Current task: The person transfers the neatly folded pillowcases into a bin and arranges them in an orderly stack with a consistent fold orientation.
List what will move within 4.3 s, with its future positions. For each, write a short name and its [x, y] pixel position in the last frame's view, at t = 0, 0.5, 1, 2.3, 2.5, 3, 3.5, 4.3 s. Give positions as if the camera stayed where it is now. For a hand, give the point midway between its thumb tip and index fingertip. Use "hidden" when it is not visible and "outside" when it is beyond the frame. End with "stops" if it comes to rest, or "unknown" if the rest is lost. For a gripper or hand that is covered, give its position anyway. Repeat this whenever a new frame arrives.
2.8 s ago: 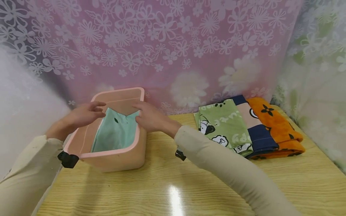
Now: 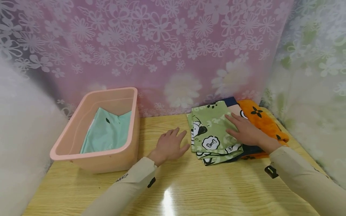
green cartoon-print pillowcase: [215, 130] [215, 130] [212, 129] [214, 129] [215, 129] [217, 130] [217, 127] [216, 120]
left hand: [191, 137] [188, 129] [190, 128] [202, 133] [201, 133] [199, 131] [197, 126] [192, 110]
right hand: [228, 123] [234, 118] [236, 121] [234, 124] [235, 124] [235, 124] [234, 119] [234, 107]

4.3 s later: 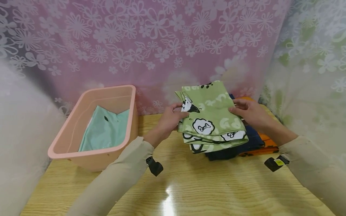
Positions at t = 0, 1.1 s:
green cartoon-print pillowcase: [211, 116] [175, 106]
left hand: [190, 108] [155, 99]
right hand: [232, 105] [200, 94]

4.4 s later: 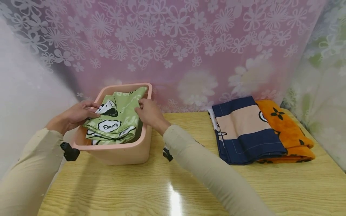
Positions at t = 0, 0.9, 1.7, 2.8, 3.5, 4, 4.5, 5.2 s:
green cartoon-print pillowcase: [115, 116] [115, 117] [114, 122] [126, 126] stops
left hand: [106, 112] [106, 112] [108, 110] [138, 103] [175, 120] [193, 127] [205, 133] [215, 135]
right hand: [140, 106] [139, 107] [139, 111] [172, 110] [210, 115] [244, 118] [262, 121] [265, 121]

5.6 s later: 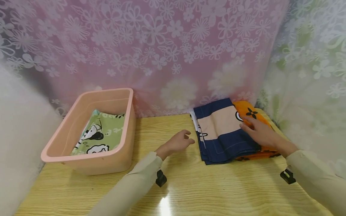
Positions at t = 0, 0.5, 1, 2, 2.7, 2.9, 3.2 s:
navy and peach pillowcase: [223, 129] [222, 129] [223, 128] [222, 127] [221, 126] [217, 125] [213, 118]
left hand: [196, 137] [200, 138] [207, 137] [208, 135] [205, 133] [201, 129] [196, 119]
right hand: [244, 121] [245, 121] [244, 121] [243, 122] [238, 115] [236, 113] [234, 105]

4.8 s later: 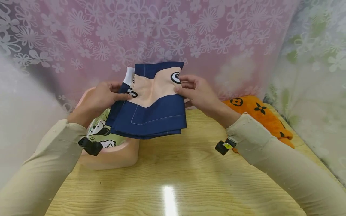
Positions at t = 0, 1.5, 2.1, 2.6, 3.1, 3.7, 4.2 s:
navy and peach pillowcase: [151, 99] [100, 118] [99, 121] [99, 124] [107, 130] stops
left hand: [137, 93] [90, 114] [91, 116] [92, 116] [101, 113] [118, 107] [143, 115]
right hand: [179, 84] [128, 104] [128, 106] [129, 109] [125, 121] [145, 114] [171, 114]

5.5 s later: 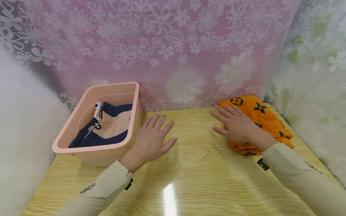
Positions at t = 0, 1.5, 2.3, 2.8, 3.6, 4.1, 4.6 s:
orange patterned pillowcase: [257, 122] [257, 122] [252, 123] [252, 124] [242, 129] [227, 137] [208, 146]
left hand: [178, 130] [206, 133] [208, 131] [203, 133] [187, 132] [180, 133] [176, 134]

